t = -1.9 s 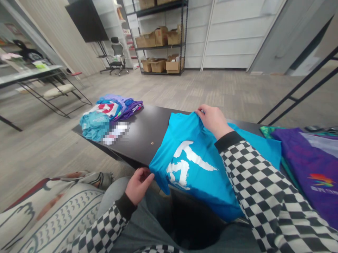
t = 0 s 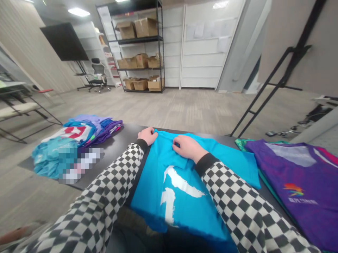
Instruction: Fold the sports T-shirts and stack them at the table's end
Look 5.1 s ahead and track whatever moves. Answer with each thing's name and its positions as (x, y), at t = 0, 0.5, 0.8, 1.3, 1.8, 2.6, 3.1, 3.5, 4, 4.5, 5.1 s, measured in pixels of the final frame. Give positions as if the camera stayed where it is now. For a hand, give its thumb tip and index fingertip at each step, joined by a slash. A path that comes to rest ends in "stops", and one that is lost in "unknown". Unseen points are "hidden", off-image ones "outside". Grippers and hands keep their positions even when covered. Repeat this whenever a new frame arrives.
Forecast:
bright blue T-shirt with white print: (182, 179) (184, 183) (183, 187) (179, 181) (181, 183) (172, 183) (174, 183) (170, 177) (167, 173) (168, 178) (164, 175)
left hand: (156, 133)/(154, 136) (165, 140)/(166, 135) (169, 145)/(167, 135) (162, 143)/(161, 134) (190, 160)/(192, 145) (159, 133)/(155, 139) (166, 149)/(160, 145) (162, 145)/(159, 142) (207, 245)/(221, 244) outside/(181, 248) (183, 248)/(181, 248)
right hand: (173, 145)/(175, 147) (174, 143)/(176, 141) (169, 159)/(173, 145) (237, 153)/(239, 154) (237, 144)/(241, 147) (171, 131)/(171, 130) (187, 138)/(185, 134) (188, 138)/(187, 133) (186, 137)/(186, 134) stops

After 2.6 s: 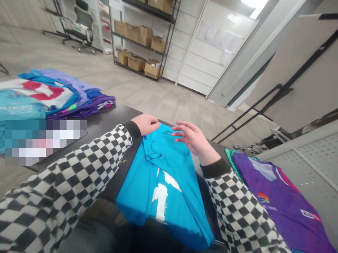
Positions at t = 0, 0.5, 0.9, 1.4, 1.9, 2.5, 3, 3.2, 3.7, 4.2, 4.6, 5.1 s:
bright blue T-shirt with white print: (165, 179) (165, 179) (164, 174) (170, 174) (174, 181) (163, 173) (167, 175) (163, 175) (159, 169) (168, 172) (167, 171) (164, 173)
left hand: (161, 125)/(154, 130) (164, 143)/(157, 137) (160, 138)/(157, 134) (195, 243)/(205, 241) outside/(172, 247) (166, 243)/(163, 243) (172, 243)/(168, 243) (165, 239)/(161, 237) outside (155, 166)/(154, 164) (148, 163)/(150, 163) (153, 137)/(143, 137)
right hand: (178, 127)/(176, 125) (185, 137)/(182, 132) (185, 137)/(184, 132) (184, 136)/(183, 132) (183, 135)/(182, 132) (183, 135)/(182, 132) (182, 135)/(182, 131) (183, 135)/(183, 132) (184, 136)/(183, 131) (185, 134)/(182, 131) (186, 132)/(184, 132) (185, 131)/(184, 135)

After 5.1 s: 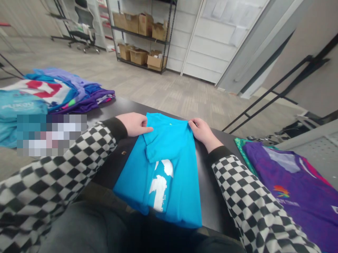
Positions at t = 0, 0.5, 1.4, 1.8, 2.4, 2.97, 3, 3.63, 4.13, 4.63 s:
bright blue T-shirt with white print: (165, 165) (164, 165) (165, 163) (165, 163) (165, 163) (165, 163) (165, 163) (162, 165) (155, 204) (155, 200)
left hand: (153, 129)/(143, 129) (152, 133)/(144, 130) (164, 147)/(167, 131) (156, 128)/(160, 121) (159, 135)/(164, 123) (158, 127)/(162, 117) (154, 127)/(158, 118) (127, 211)/(125, 192) outside/(112, 252) outside
right hand: (189, 122)/(188, 126) (188, 124)/(189, 127) (185, 124)/(183, 121) (171, 138)/(172, 126) (170, 147)/(170, 130) (176, 145)/(176, 130) (181, 146)/(181, 132) (178, 239)/(179, 219) outside outside

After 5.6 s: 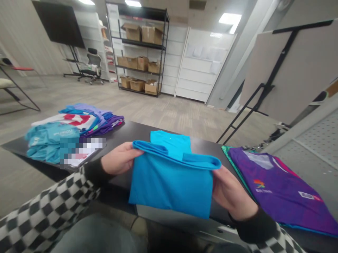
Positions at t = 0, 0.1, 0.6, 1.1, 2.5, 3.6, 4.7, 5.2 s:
bright blue T-shirt with white print: (172, 176) (171, 165) (168, 160) (169, 156) (176, 198) (163, 156) (171, 169) (187, 221)
left hand: (148, 150)/(154, 151) (157, 130)/(161, 133) (157, 134)/(160, 132) (148, 130)/(149, 123) (164, 139)/(161, 142) (154, 147)/(146, 145) (146, 196)/(156, 193) unknown
right hand: (209, 164)/(195, 162) (197, 141)/(189, 142) (186, 139)/(184, 137) (188, 141)/(187, 131) (211, 152)/(211, 155) (204, 142)/(200, 139) (193, 220)/(190, 193) outside

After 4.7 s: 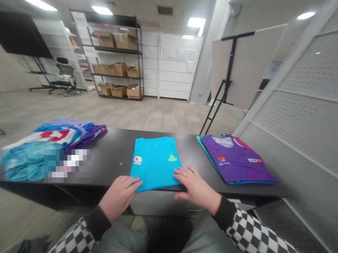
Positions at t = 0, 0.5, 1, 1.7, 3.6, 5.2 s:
bright blue T-shirt with white print: (155, 163) (168, 194) (221, 168) (228, 159) hidden (236, 160)
red and white checkered jersey: (50, 136) (50, 136) (50, 136) (50, 136) (50, 136) (150, 142)
light teal T-shirt: (31, 161) hidden hidden hidden (43, 155) (73, 132)
right hand: (174, 198)/(171, 178) (231, 201)/(223, 195) (272, 128)/(267, 127) (267, 181)/(258, 177) (165, 141)/(162, 140) (158, 144)/(157, 144)

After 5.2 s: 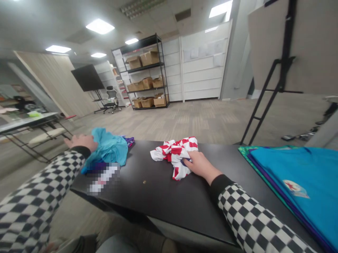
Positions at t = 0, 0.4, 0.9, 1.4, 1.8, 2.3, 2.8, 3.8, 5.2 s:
red and white checkered jersey: (175, 155) (199, 162) (186, 159) (185, 160) (183, 160) (189, 161) (187, 155) (189, 156) (178, 127)
left hand: (104, 138)/(98, 139) (193, 161)/(194, 152) (162, 142)/(161, 137) (189, 163)/(191, 160) (179, 143)/(183, 146) (189, 161)/(190, 149) (179, 144)/(181, 144) (175, 142)/(168, 150) unknown
right hand: (184, 160)/(183, 160) (216, 142)/(211, 145) (212, 150)/(210, 148) (211, 155)/(206, 149) (200, 165)/(199, 152) (205, 150)/(207, 153) (206, 151)/(209, 147) (218, 143)/(217, 144) unknown

